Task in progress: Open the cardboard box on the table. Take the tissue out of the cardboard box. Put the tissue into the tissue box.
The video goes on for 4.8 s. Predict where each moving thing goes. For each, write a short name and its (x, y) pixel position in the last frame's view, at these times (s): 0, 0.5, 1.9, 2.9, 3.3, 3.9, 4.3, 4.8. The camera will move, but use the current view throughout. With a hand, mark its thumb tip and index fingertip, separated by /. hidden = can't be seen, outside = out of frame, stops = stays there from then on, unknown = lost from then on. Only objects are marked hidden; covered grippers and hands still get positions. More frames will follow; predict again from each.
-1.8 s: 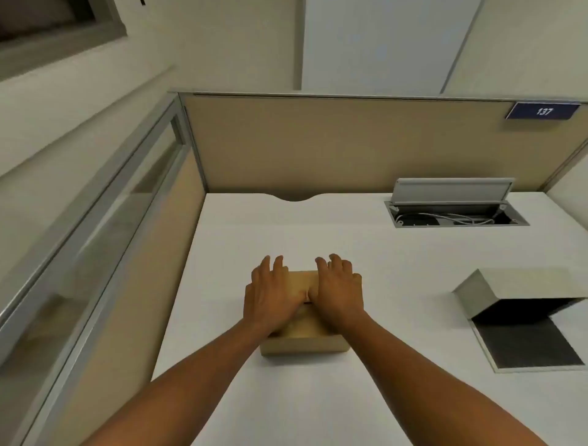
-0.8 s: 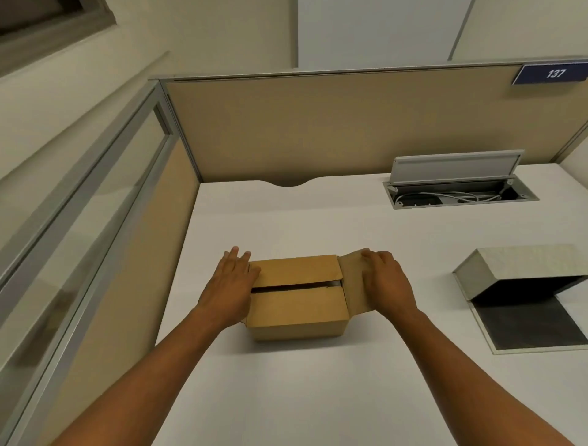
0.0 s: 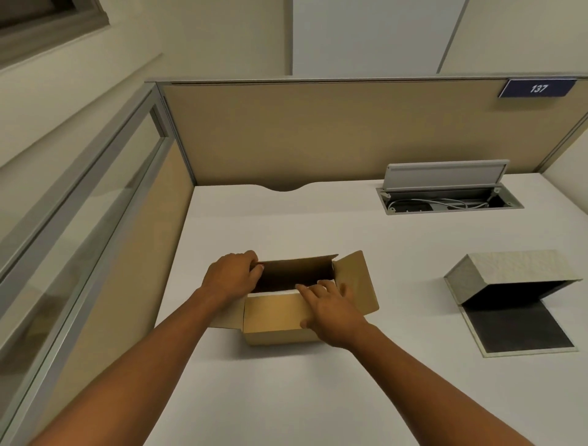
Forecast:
brown cardboard box: (289, 302) (290, 303) (290, 306) (276, 310) stops
stack of white tissues: hidden (290, 305) (291, 314) (278, 294) (368, 306) (482, 360) (512, 320) (541, 325)
left hand: (260, 263)/(255, 263) (286, 270)/(280, 272) (296, 327)/(285, 317) (283, 298)/(287, 281) (371, 302)/(357, 282) (490, 357)/(449, 335) (464, 263)/(460, 293) (517, 292)/(478, 306)
right hand: (300, 321)/(298, 283) (311, 331)/(301, 321) (308, 346)/(298, 332) (349, 341)/(346, 313) (454, 280)/(412, 280) (534, 318)/(499, 321) (558, 310)/(531, 317) (575, 312)/(550, 314)

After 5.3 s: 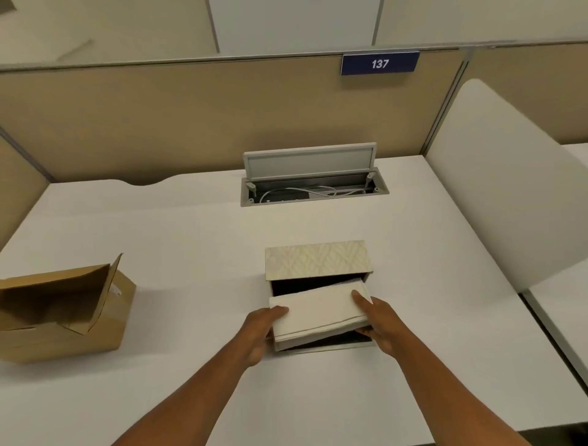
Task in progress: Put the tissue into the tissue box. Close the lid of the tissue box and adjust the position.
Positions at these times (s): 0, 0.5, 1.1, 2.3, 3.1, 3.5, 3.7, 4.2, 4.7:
stack of white tissues: (321, 315) (321, 301) (322, 302) (320, 294) (319, 300) (322, 313) (323, 316) (323, 311) (324, 306)
patterned cream tissue box: (318, 274) (318, 274) (318, 274) (318, 274) (324, 276) (327, 287) (328, 291) (324, 306) (323, 313)
left hand: (288, 312)/(288, 314) (288, 299)/(285, 297) (274, 292)/(266, 297) (280, 299)/(268, 292) (301, 264)/(290, 242) (307, 289)/(294, 264) (307, 293)/(294, 269) (303, 341)/(295, 320) (287, 318)/(275, 305)
right hand: (351, 293)/(350, 300) (354, 290)/(350, 295) (357, 286)/(353, 293) (357, 290)/(361, 290) (355, 286)/(364, 289) (361, 302)/(369, 299) (358, 321)/(357, 330) (395, 310)/(384, 319) (373, 317)/(367, 324)

